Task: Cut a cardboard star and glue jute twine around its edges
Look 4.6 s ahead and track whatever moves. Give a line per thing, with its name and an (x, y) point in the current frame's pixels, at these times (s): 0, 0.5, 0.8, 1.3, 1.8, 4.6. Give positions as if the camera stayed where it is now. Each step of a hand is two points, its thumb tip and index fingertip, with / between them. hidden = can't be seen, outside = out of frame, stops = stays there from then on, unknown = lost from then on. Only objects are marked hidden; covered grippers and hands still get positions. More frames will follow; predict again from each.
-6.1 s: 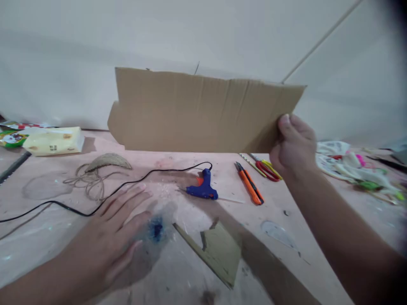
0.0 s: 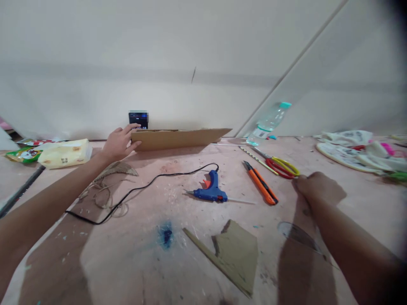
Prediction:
long cardboard sheet: (178, 138) (148, 132) (144, 135) stops
cardboard piece with drawn star: (234, 252) (234, 252) (234, 252) (223, 250) (179, 217) (167, 226)
red and yellow scissors: (279, 165) (279, 165) (279, 165) (279, 165) (274, 166) (227, 239)
left hand: (140, 142)/(139, 132) (116, 127)/(112, 122) (123, 131)/(116, 121) (201, 264)/(197, 254) (162, 232)/(152, 230) (158, 220)/(154, 218)
right hand: (292, 177)/(304, 178) (293, 178)/(304, 178) (292, 178)/(304, 178) (290, 178)/(303, 177) (260, 172)/(265, 169) (214, 251)/(207, 225)

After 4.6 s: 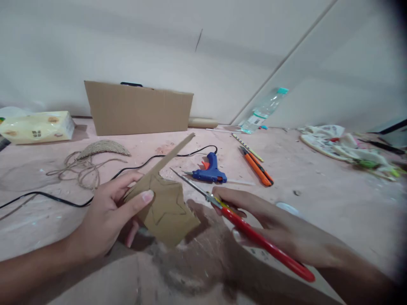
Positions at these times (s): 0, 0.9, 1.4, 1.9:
cardboard piece with drawn star: (164, 208) (169, 247) (142, 193) (145, 192)
red and yellow scissors: (232, 216) (216, 229) (223, 209) (232, 233)
left hand: (160, 194)/(152, 196) (175, 219)/(162, 227) (159, 206)/(155, 198) (171, 213)/(165, 216)
right hand: (222, 227)/(209, 204) (199, 253)/(225, 256) (222, 225)/(216, 221) (222, 275)/(229, 247)

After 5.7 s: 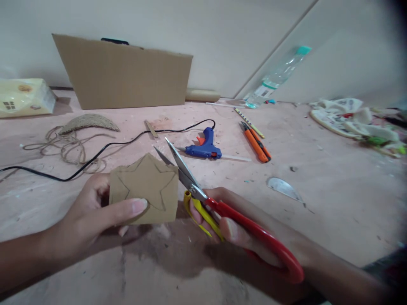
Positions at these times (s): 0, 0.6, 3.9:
red and yellow scissors: (209, 204) (211, 208) (209, 219)
right hand: (201, 240)/(214, 230) (206, 258)/(208, 232) (186, 257)/(205, 248)

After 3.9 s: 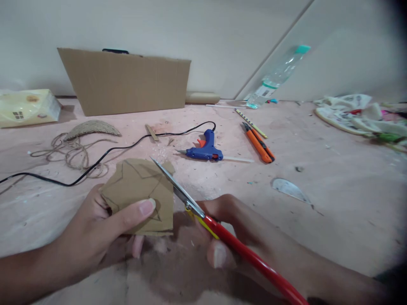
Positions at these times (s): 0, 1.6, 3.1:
cardboard piece with drawn star: (140, 195) (135, 174) (141, 193)
left hand: (169, 203)/(156, 217) (153, 194)/(137, 194) (157, 211)/(161, 199)
right hand: (184, 260)/(206, 252) (219, 295)/(186, 242) (191, 255)/(224, 246)

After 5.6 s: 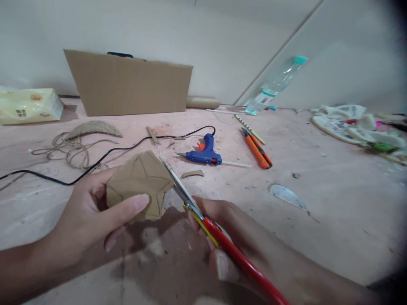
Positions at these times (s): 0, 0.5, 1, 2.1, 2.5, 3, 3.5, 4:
cardboard piece with drawn star: hidden (152, 211) (151, 211) (144, 209) (137, 195) (139, 199) (137, 196) (136, 199)
right hand: (186, 273)/(206, 243) (201, 273)/(169, 248) (194, 278)/(185, 250) (201, 259)/(225, 248) (205, 271)/(215, 249) (185, 250)/(216, 244) (188, 275)/(213, 248) (198, 272)/(206, 251)

